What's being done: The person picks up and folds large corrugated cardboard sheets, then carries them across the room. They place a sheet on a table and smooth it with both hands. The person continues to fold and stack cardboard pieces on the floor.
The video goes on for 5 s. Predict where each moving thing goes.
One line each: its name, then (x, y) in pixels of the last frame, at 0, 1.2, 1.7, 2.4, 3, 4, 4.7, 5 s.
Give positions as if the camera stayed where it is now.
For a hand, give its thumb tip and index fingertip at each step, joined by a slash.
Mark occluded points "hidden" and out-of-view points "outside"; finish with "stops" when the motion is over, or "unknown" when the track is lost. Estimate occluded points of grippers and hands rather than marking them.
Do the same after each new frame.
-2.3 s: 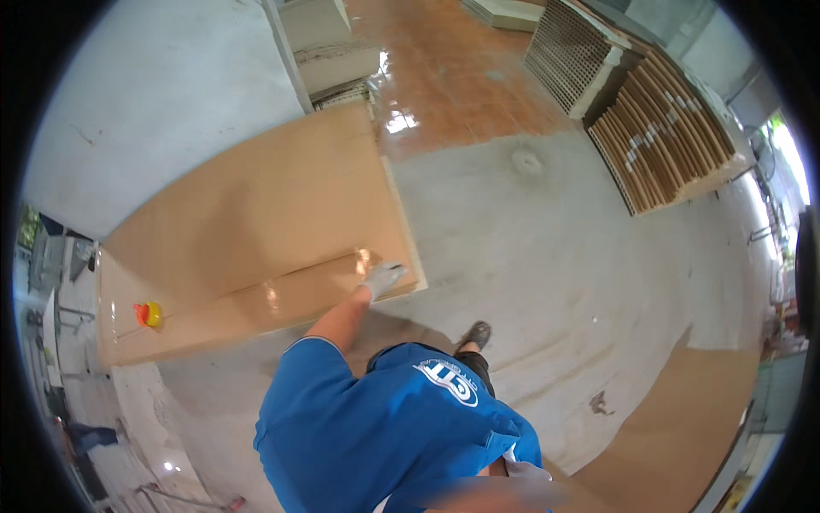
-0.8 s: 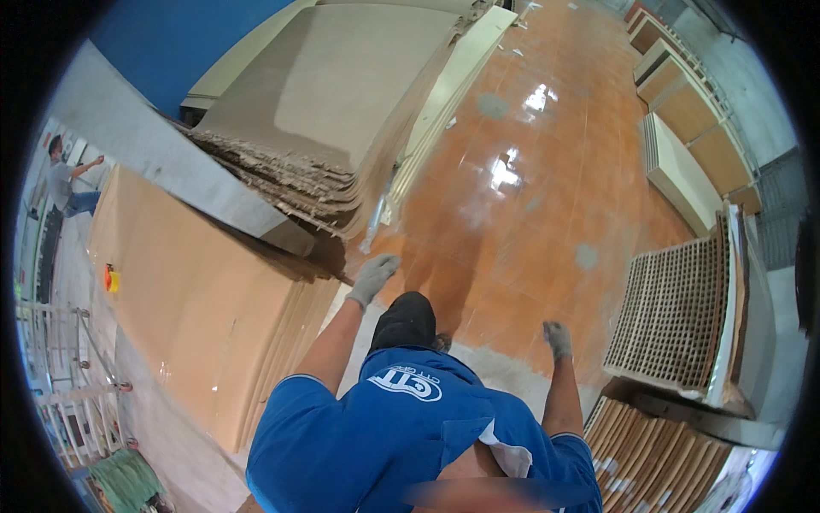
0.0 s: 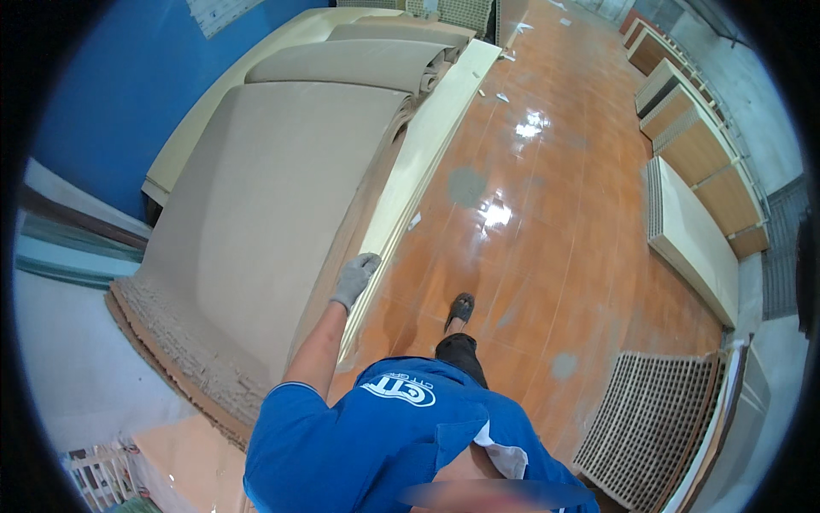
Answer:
grey-brown ribbed cardboard sheet: (346, 62) (346, 62) (365, 61) (310, 98) (292, 109) (269, 82) stops
bundle of tan corrugated sheets with ragged edges: hidden (425, 6) (425, 6) (425, 6) (425, 6) (425, 6) (336, 107) (341, 96)
left hand: (379, 262)/(377, 260) (379, 145)/(380, 152) (381, 145)/(382, 152) (319, 129)/(288, 140) (338, 167)/(305, 150) (330, 238)/(315, 251) (358, 102)/(358, 87) (341, 81)/(344, 65)
right hand: (511, 414)/(509, 420) (437, 55)/(429, 67) (420, 34)/(416, 36) (433, 142)/(420, 149) (351, 80)/(342, 104) (324, 100)/(321, 104) (417, 80)/(406, 103) (425, 75)/(418, 92)

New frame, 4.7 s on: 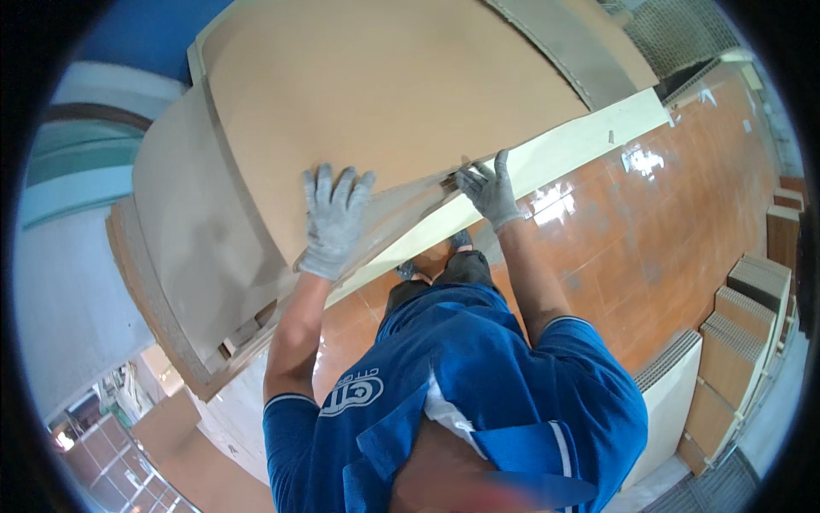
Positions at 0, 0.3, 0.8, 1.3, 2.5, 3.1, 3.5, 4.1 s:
bundle of tan corrugated sheets with ragged edges: (384, 103) (397, 92) (409, 71) (408, 81) (310, 69) (84, 309) (190, 404) (190, 404)
left hand: (354, 204)/(365, 177) (323, 187)/(337, 157) (296, 183)/(307, 147) (358, 235)/(340, 201) (170, 192)/(171, 158) (213, 376)/(212, 381) (253, 351)/(253, 349) (265, 331)/(270, 323)
right hand: (501, 156)/(469, 166) (533, 129)/(512, 136) (561, 102)/(539, 103) (555, 33)/(554, 27) (649, 41)/(622, 14) (104, 289)/(93, 279) (225, 245)/(226, 220) (304, 279)/(301, 266)

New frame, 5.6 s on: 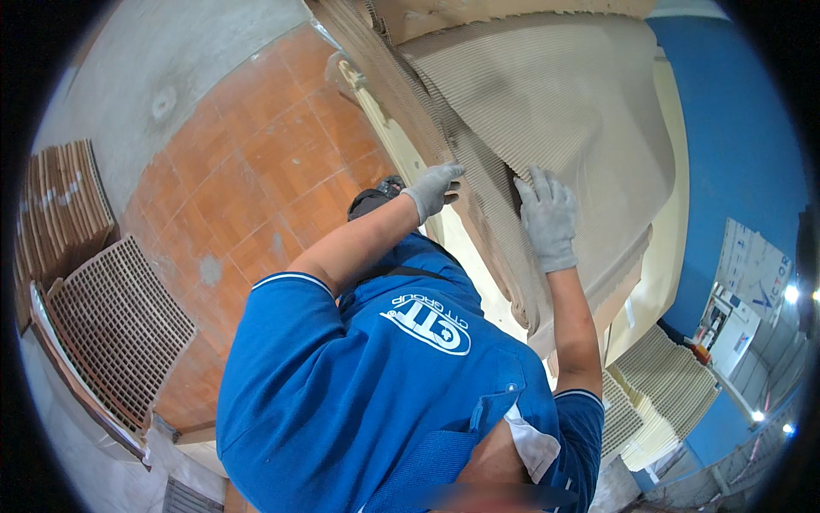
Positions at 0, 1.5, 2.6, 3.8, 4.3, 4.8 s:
bunch of large corrugated cardboard sheets: (551, 128) (560, 132) (605, 128) (633, 246) (647, 225) (674, 238)
left hand: (464, 164)/(464, 164) (499, 184)/(512, 179) (600, 200)/(604, 180) (630, 246)/(627, 242) (619, 179)/(627, 184) (685, 214)/(685, 199)
right hand: (526, 197)/(523, 183) (533, 200)/(547, 177) (600, 223)/(619, 200) (572, 293)/(584, 278) (636, 362)/(640, 350) (648, 428)/(655, 423)

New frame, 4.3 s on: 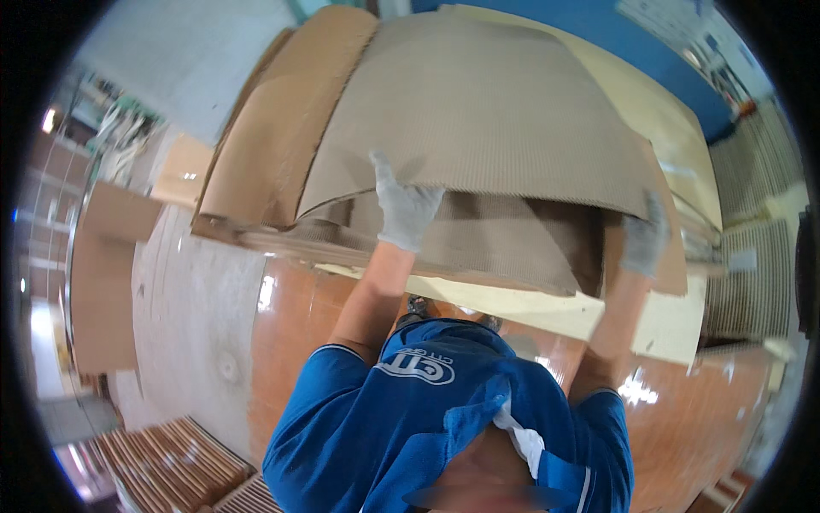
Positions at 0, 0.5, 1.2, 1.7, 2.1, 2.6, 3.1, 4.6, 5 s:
bunch of large corrugated cardboard sheets: (480, 122) (513, 96) (462, 144) (449, 195) (407, 235) (295, 223) (327, 222) (356, 242) (357, 240)
left hand: (373, 155)/(407, 139) (357, 118)/(385, 97) (264, 88)/(262, 61) (520, 309)/(510, 287) (433, 304)/(455, 301) (425, 305)/(431, 304) (412, 308)/(424, 301) (245, 282)/(262, 277) (272, 292)/(272, 281)
right hand: (652, 194)/(648, 181) (761, 216)/(762, 202) (774, 221)/(763, 208) (768, 287)/(763, 271) (766, 119)/(760, 111) (196, 239)/(192, 203) (485, 261)/(512, 214) (666, 341)/(660, 324) (675, 333)/(675, 316)

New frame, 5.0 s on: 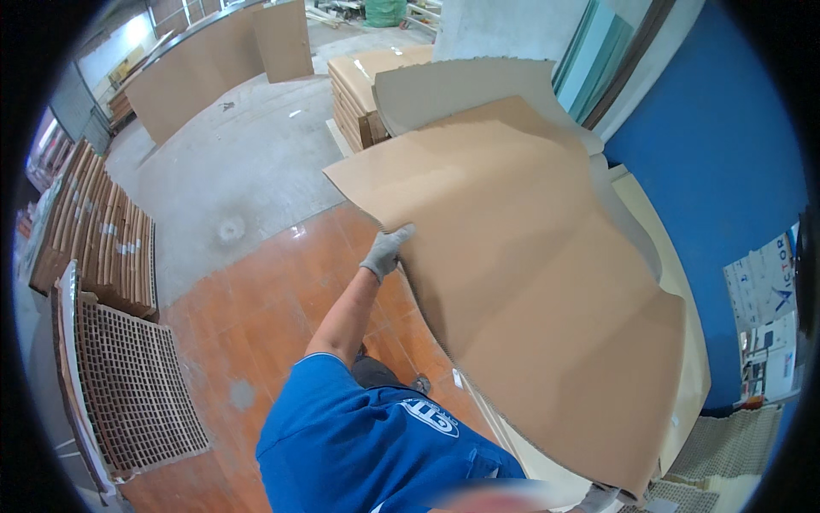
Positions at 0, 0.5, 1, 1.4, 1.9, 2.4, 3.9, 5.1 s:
bunch of large corrugated cardboard sheets: (525, 263) (431, 279) (377, 281) (227, 306) (146, 306) (186, 299) (165, 187) (203, 118)
left hand: (411, 226)/(413, 220) (287, 200)/(295, 190) (252, 223)/(260, 210) (183, 210)/(190, 203) (142, 208)/(150, 204) (146, 216)/(152, 212) (162, 171)/(162, 168) (202, 96)/(202, 93)
right hand: (633, 482)/(635, 474) (650, 498)/(655, 490) outside/(605, 509) outside unknown

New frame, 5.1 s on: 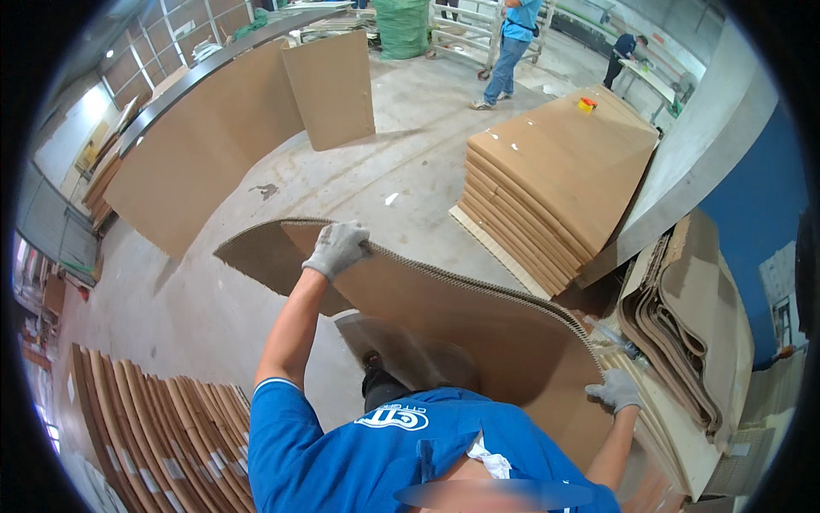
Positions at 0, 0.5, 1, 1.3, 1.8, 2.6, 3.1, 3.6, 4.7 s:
bunch of large corrugated cardboard sheets: (448, 327) (405, 252) (417, 176) (409, 143) (398, 107) (409, 83) (370, 71) (370, 53) (379, 23)
long creased brown cardboard sheet: (231, 135) (231, 135) (231, 135) (231, 135) (231, 135) (268, 61) (276, 59) (302, 50) (335, 47)
left hand: (369, 251)/(360, 244) (368, 183)/(366, 174) (389, 122)/(390, 116) (396, 98)/(398, 95) (416, 82)/(419, 81) (312, 60)/(313, 41) (306, 41)/(306, 39) (316, 23)/(315, 22) (334, 47)/(335, 46)
right hand: (587, 390)/(598, 398) (545, 388)/(565, 382) (518, 298)/(538, 300) (471, 264)/(493, 268) (425, 160)/(453, 148) (398, 97)/(406, 100) (359, 74)/(366, 77) (356, 56)/(363, 56) (371, 22)/(375, 24)

